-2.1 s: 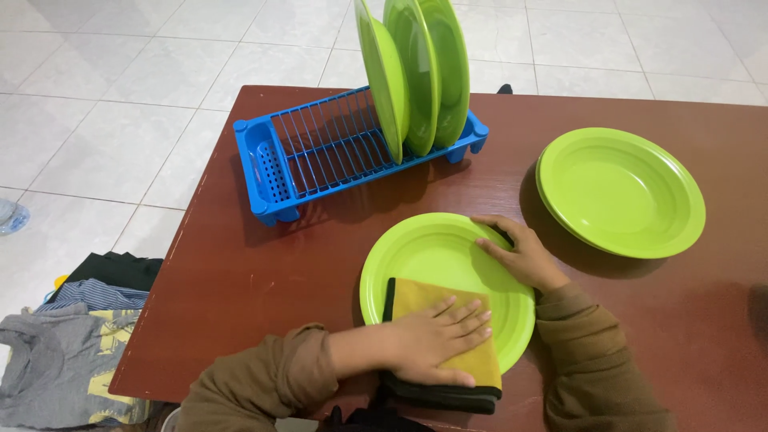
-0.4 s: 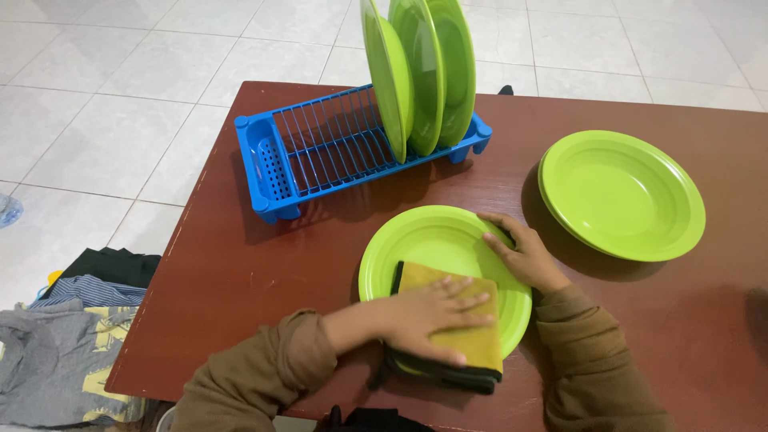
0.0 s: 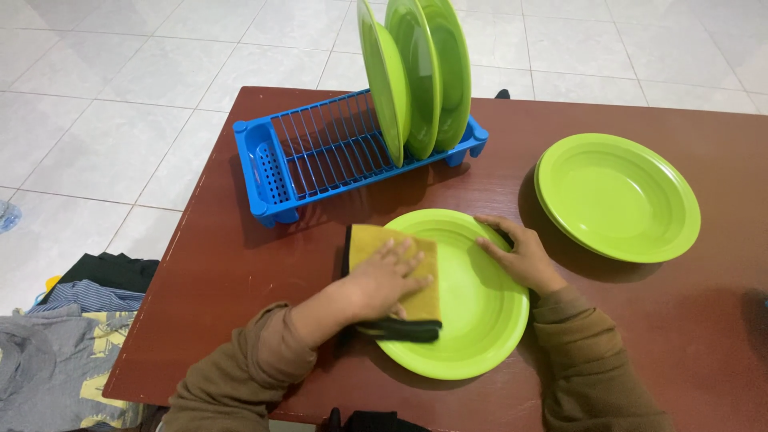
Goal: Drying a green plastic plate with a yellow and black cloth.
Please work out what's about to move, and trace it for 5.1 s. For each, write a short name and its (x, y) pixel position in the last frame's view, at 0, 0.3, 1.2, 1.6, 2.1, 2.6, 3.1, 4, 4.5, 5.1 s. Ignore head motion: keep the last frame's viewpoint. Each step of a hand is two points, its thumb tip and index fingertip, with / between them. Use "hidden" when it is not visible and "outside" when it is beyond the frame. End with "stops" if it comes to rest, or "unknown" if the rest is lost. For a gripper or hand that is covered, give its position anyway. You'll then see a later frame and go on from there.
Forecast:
yellow cloth with black trim: (392, 280) (425, 312) (433, 309) (380, 255) (425, 291) (400, 296) (386, 245) (383, 259) (414, 295) (422, 324)
left hand: (406, 315)/(434, 273) (448, 335)/(471, 301) (459, 361)/(481, 308) (405, 287)/(416, 227) (447, 319)/(467, 272) (425, 324)/(424, 268) (406, 257)/(418, 218) (398, 272)/(405, 232) (445, 335)/(462, 292) (443, 375)/(473, 338)

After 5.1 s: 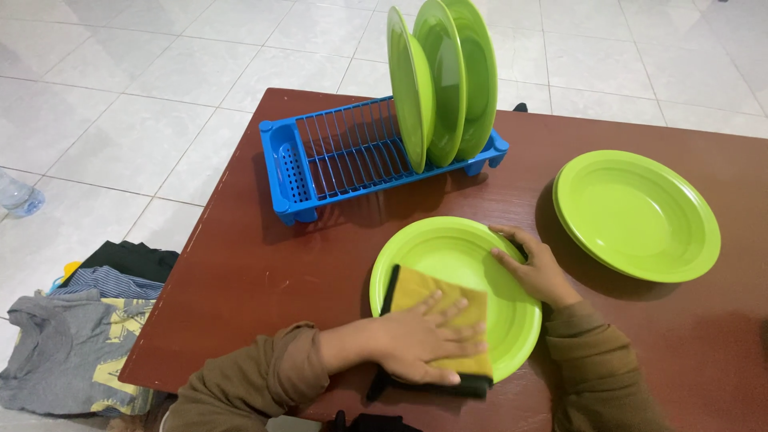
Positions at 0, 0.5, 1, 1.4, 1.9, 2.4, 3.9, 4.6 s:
yellow cloth with black trim: (436, 329) (404, 269) (427, 305) (413, 295) (412, 267) (448, 336) (419, 330) (405, 336)
left hand: (455, 381)/(486, 346) (431, 282)/(435, 236) (450, 333)/(469, 297) (443, 321)/(439, 265) (422, 270)/(432, 234) (455, 396)/(491, 351) (443, 383)/(454, 335) (450, 378)/(454, 329)

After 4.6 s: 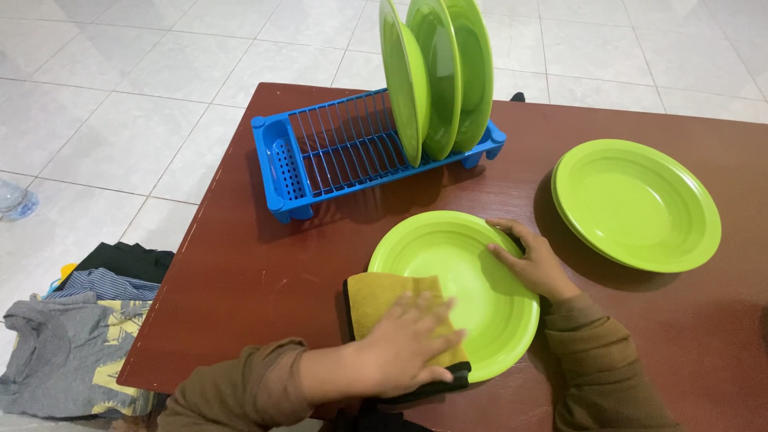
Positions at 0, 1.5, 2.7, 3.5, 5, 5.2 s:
yellow cloth with black trim: (403, 332) (417, 315) (425, 318) (410, 287) (418, 309) (398, 271)
left hand: (448, 374)/(452, 324) (447, 345)/(436, 276) (445, 347)/(471, 313) (439, 305)/(454, 271) (449, 358)/(470, 322) (429, 291)/(436, 246)

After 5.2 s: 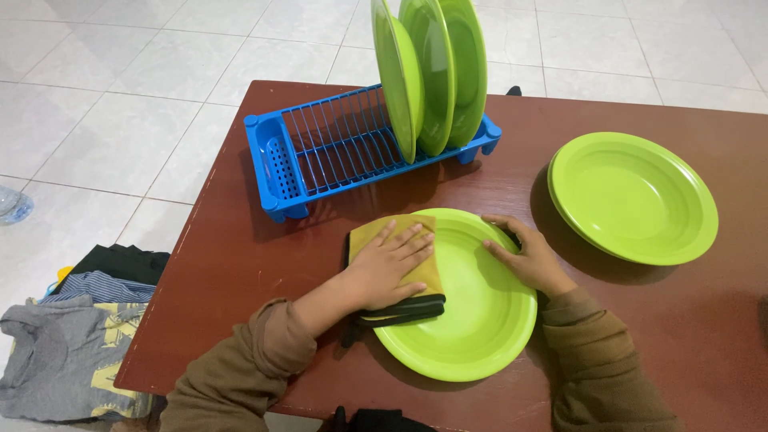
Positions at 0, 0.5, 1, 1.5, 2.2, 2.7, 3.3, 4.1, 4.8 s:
yellow cloth with black trim: (394, 269) (419, 323) (392, 270) (403, 280) (406, 313) (404, 313) (397, 290) (406, 289) (395, 261)
left hand: (426, 288)/(432, 243) (456, 363)/(466, 316) (423, 284)/(419, 231) (434, 308)/(440, 267) (441, 341)/(440, 292) (439, 342)/(435, 285) (431, 306)/(431, 259) (435, 315)/(445, 269) (426, 279)/(437, 241)

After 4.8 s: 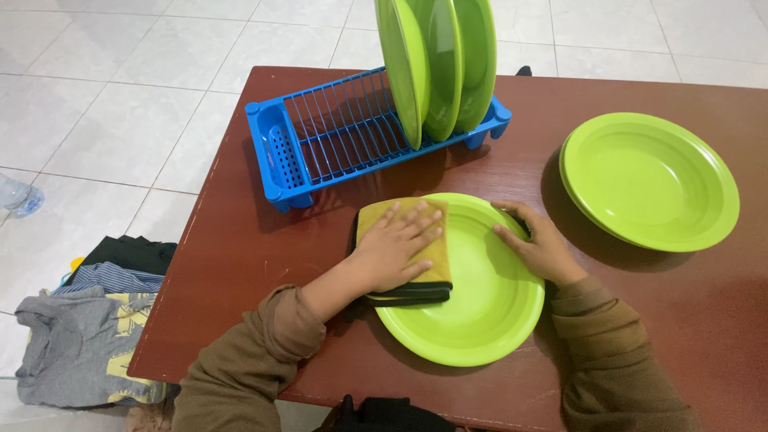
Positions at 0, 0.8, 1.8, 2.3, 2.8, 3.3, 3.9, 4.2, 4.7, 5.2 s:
yellow cloth with black trim: (402, 251) (444, 313) (489, 309) (425, 223) (468, 292) (441, 248) (459, 293) (429, 261) (462, 296) (436, 269)
green plastic plate: (457, 278) (461, 288) (469, 270) (467, 256) (466, 259) (467, 264) stops
left hand: (433, 269)/(445, 230) (471, 352)/(499, 317) (515, 365)/(548, 315) (477, 253)/(471, 198) (495, 343)/(503, 274) (478, 275)/(486, 228) (489, 318)/(514, 298) (463, 274)/(469, 229) (490, 333)/(514, 287) (460, 293)/(481, 251)
right hand: (496, 229)/(495, 204) (496, 233)/(493, 209) (513, 215)/(510, 195) (522, 209)/(515, 195) (521, 212)/(515, 197) stops

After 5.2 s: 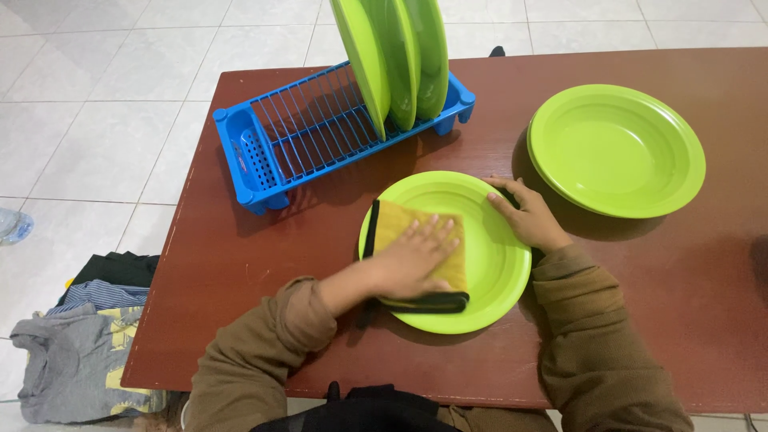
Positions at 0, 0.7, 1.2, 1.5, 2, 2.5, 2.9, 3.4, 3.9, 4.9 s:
yellow cloth with black trim: (415, 257) (399, 266) (401, 234) (429, 298) (387, 246) (436, 256) (392, 255) (448, 279) (399, 287) (408, 292)
left hand: (440, 278)/(457, 235) (442, 278)/(430, 228) (438, 251)/(437, 206) (466, 344)/(470, 278) (431, 257)/(414, 207) (463, 299)/(471, 252) (443, 300)/(410, 241) (466, 345)/(485, 279) (416, 342)/(415, 317) (442, 313)/(450, 264)

